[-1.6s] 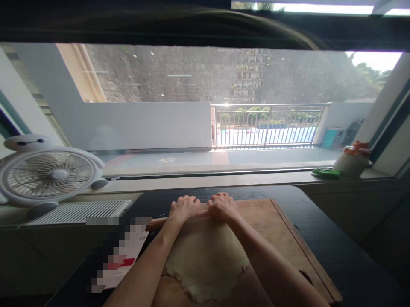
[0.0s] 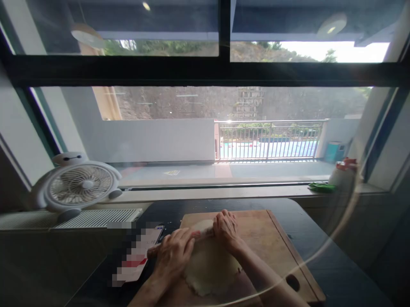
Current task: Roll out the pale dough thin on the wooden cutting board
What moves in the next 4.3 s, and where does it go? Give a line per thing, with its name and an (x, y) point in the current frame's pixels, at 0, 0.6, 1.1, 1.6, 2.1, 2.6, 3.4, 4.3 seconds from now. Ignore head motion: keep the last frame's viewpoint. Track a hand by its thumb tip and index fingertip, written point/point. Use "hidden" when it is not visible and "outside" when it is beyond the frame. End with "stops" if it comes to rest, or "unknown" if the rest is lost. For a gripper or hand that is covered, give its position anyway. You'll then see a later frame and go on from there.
wooden rolling pin: (193, 237) (213, 260) (216, 241) (216, 238) (218, 244) (217, 229) (216, 227) (218, 234)
left hand: (192, 238)/(195, 228) (200, 246)/(201, 240) (207, 219)/(205, 223) (207, 218)/(204, 222) (215, 232)/(212, 234) (213, 213)/(210, 215) (208, 213)/(204, 215) (211, 223)/(208, 226)
right hand: (217, 218)/(217, 222) (240, 241)/(239, 249) (230, 219)/(231, 226) (230, 216)/(231, 223) (234, 229)/(235, 235) (231, 211)/(232, 216) (231, 211)/(232, 217) (233, 226)/(233, 224)

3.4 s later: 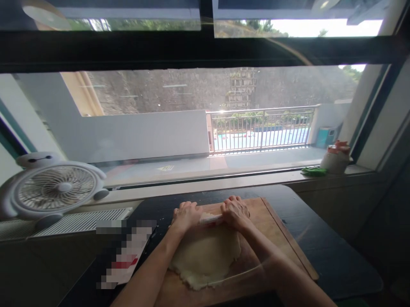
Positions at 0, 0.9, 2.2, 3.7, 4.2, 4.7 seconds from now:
left hand: (200, 207)/(198, 209) (204, 217)/(202, 220) (204, 208)/(201, 211) (201, 201)/(198, 203) (205, 213)/(202, 216) (204, 202)/(201, 205)
right hand: (224, 203)/(226, 208) (226, 219)/(227, 216) (224, 207)/(224, 209) (221, 197)/(221, 203) (225, 214)/(225, 207) (221, 201)/(222, 206)

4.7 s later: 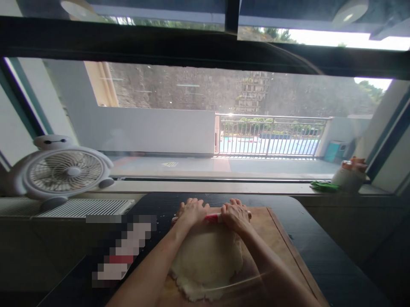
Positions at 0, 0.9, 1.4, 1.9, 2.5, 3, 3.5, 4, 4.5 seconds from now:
wooden rolling pin: (211, 218) (214, 225) (212, 214) (214, 230) (211, 215) (211, 224) (211, 217) (211, 216) (209, 240)
left hand: (207, 205)/(203, 206) (209, 215)/(205, 218) (208, 201)/(204, 203) (203, 226)/(205, 223) (198, 202)/(196, 203) (198, 213)/(194, 207) (200, 204)/(193, 197) (199, 202)/(194, 196) (194, 238)/(197, 230)
right hand: (225, 206)/(226, 211) (225, 220)/(228, 212) (225, 203)/(225, 208) (225, 232)/(226, 220) (220, 200)/(222, 203) (222, 212)/(223, 216) (218, 203)/(220, 205) (218, 203)/(220, 204) (220, 247)/(219, 228)

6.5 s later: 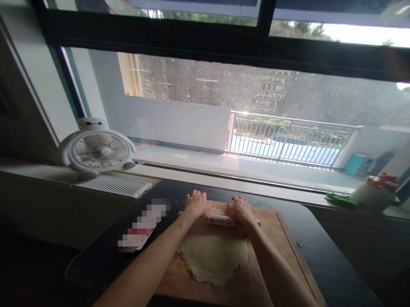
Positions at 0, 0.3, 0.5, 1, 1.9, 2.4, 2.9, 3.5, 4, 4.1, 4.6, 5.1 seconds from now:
wooden rolling pin: (220, 220) (219, 226) (219, 236) (223, 260) (234, 240) (230, 252) (242, 239) (238, 250) (243, 235) (239, 237) (222, 244) (228, 243)
left hand: (209, 201)/(206, 199) (210, 209)/(206, 210) (211, 225)/(208, 224) (213, 239)/(215, 232) (235, 206)/(233, 207) (223, 227)/(225, 219) (242, 206)/(238, 209) (226, 222)/(226, 215) (246, 206)/(241, 207) (241, 208)/(238, 208) (214, 220)/(215, 212) unknown
right hand: (231, 204)/(232, 201) (233, 212)/(232, 213) (233, 228)/(233, 227) (246, 280)/(240, 260) (257, 274)/(255, 257) (256, 289)/(254, 267) (266, 281)/(266, 260) (265, 289)/(265, 268) (271, 278)/(271, 260) (267, 282)/(268, 262) (251, 284)/(249, 263) (252, 277)/(250, 262)

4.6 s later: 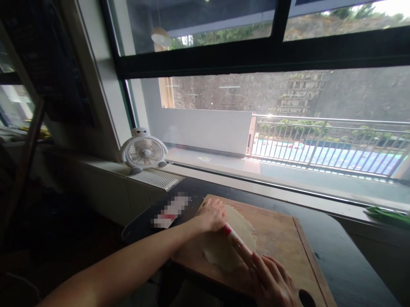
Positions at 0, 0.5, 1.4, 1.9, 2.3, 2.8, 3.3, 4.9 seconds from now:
wooden rolling pin: (231, 235) (237, 234) (237, 232) (234, 229) (266, 221) stops
right hand: (255, 273)/(254, 254) (256, 267)/(255, 254) (259, 265)/(261, 248) unknown

